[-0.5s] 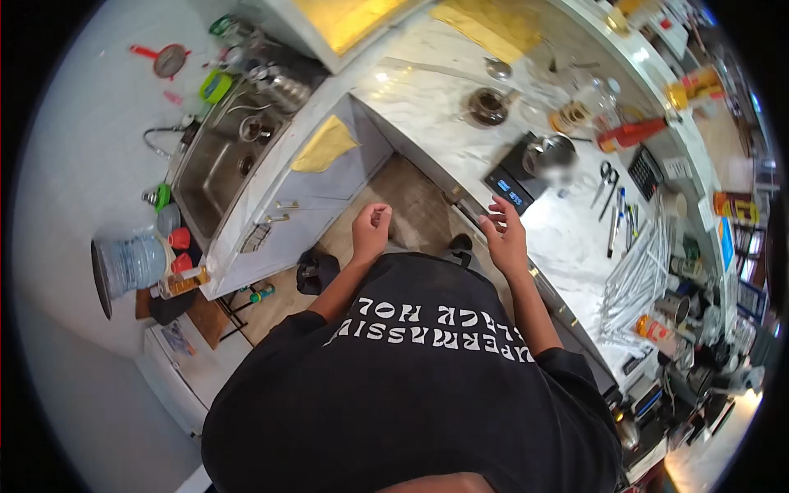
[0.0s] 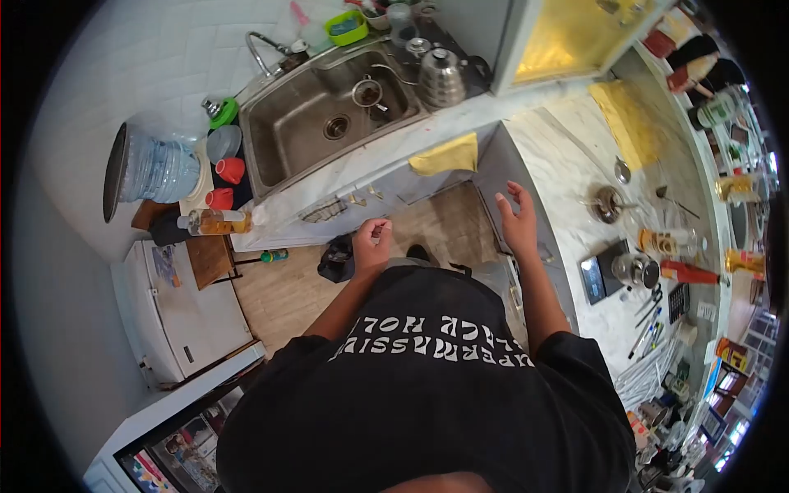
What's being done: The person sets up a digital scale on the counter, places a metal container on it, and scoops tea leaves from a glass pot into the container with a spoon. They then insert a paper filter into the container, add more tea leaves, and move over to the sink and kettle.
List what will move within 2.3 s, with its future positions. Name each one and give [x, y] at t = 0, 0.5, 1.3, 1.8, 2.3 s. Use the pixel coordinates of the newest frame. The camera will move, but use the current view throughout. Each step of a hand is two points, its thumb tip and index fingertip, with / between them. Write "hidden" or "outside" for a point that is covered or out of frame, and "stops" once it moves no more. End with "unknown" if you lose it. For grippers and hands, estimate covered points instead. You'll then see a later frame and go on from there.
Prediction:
left hand: [387, 225]/[386, 225] [376, 176]/[375, 176] [377, 141]/[377, 142] stops
right hand: [498, 197]/[509, 183] [468, 68]/[479, 57] [422, 40]/[430, 48] [423, 42]/[437, 55] [423, 39]/[433, 55]

